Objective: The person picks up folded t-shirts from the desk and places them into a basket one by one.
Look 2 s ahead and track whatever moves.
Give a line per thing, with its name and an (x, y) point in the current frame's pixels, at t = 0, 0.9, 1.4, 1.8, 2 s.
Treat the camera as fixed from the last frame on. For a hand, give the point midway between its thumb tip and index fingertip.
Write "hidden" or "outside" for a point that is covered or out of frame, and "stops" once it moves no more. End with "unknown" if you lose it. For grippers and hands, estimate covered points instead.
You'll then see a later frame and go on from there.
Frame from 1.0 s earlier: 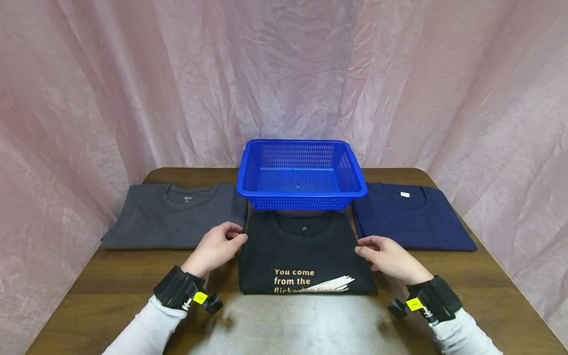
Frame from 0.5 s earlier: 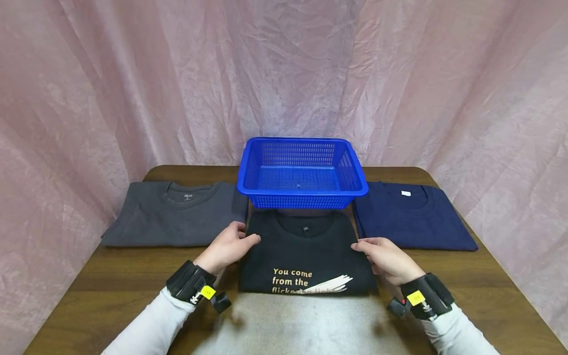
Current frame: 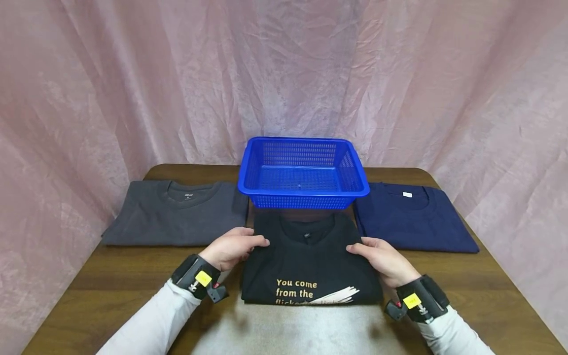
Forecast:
black printed t-shirt: (309, 260) (311, 253) (314, 235) (314, 219) (314, 211)
left hand: (266, 244) (254, 234) (254, 217) (252, 197) (251, 190)
right hand: (345, 245) (355, 239) (360, 222) (360, 208) (362, 206)

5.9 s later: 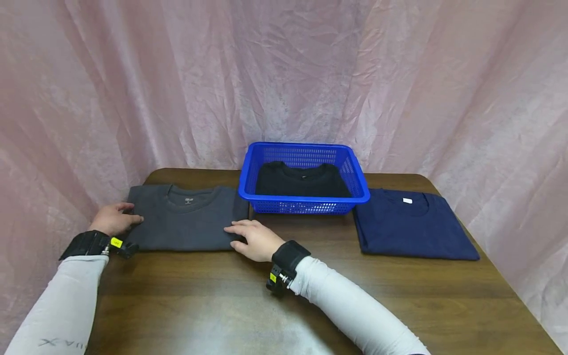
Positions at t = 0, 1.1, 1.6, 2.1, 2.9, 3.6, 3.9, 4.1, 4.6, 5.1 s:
gray t-shirt: (179, 218) (178, 241) (178, 256) (176, 270) (176, 275) (168, 278) (167, 278) (169, 278) (187, 257) (224, 239)
left hand: (135, 212) (131, 236) (126, 251) (122, 262) (108, 266) (128, 253) (114, 252) (109, 252) (115, 233) (149, 217)
right hand: (227, 236) (230, 265) (231, 284) (231, 303) (244, 270) (218, 270) (220, 268) (231, 264) (254, 242) (291, 223)

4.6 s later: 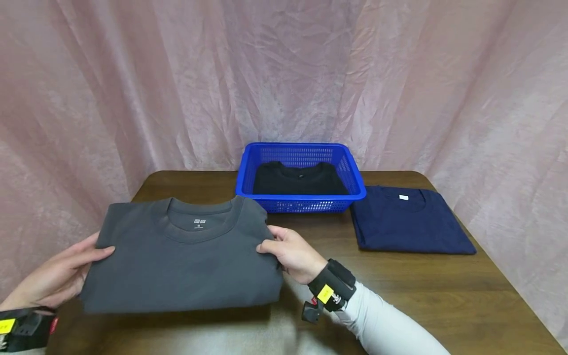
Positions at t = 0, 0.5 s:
gray t-shirt: (185, 256) (221, 237)
left hand: (113, 235) (146, 218)
right hand: (251, 241) (287, 220)

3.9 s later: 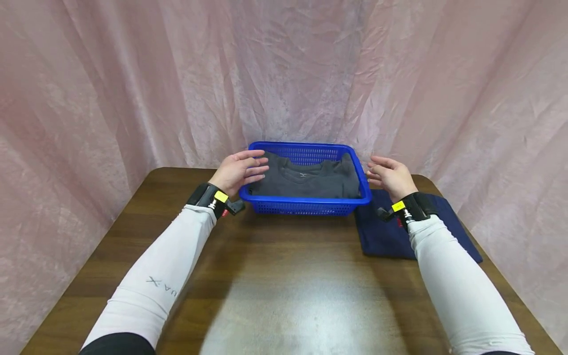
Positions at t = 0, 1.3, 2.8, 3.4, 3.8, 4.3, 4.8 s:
navy blue t-shirt: (404, 230) (404, 226) (406, 240) (408, 253) (411, 261) (412, 268) (415, 268)
left hand: (261, 157) (367, 239) (368, 274) (369, 292) (370, 304) (373, 307) (355, 257)
right hand: (368, 161) (418, 200) (419, 232) (422, 243) (425, 250) (427, 256) (470, 260)

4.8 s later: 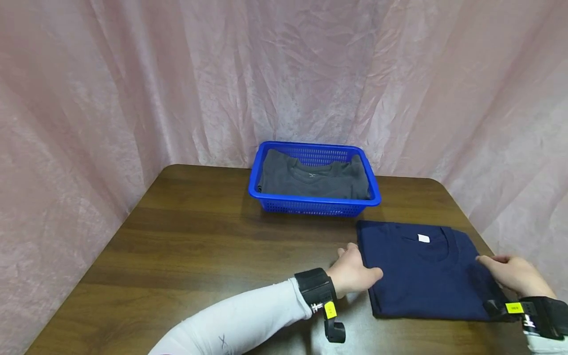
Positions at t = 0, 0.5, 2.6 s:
navy blue t-shirt: (425, 271) (427, 273) (445, 238)
left hand: (364, 259) (377, 263) (375, 220)
right hand: (481, 266) (483, 262) (491, 226)

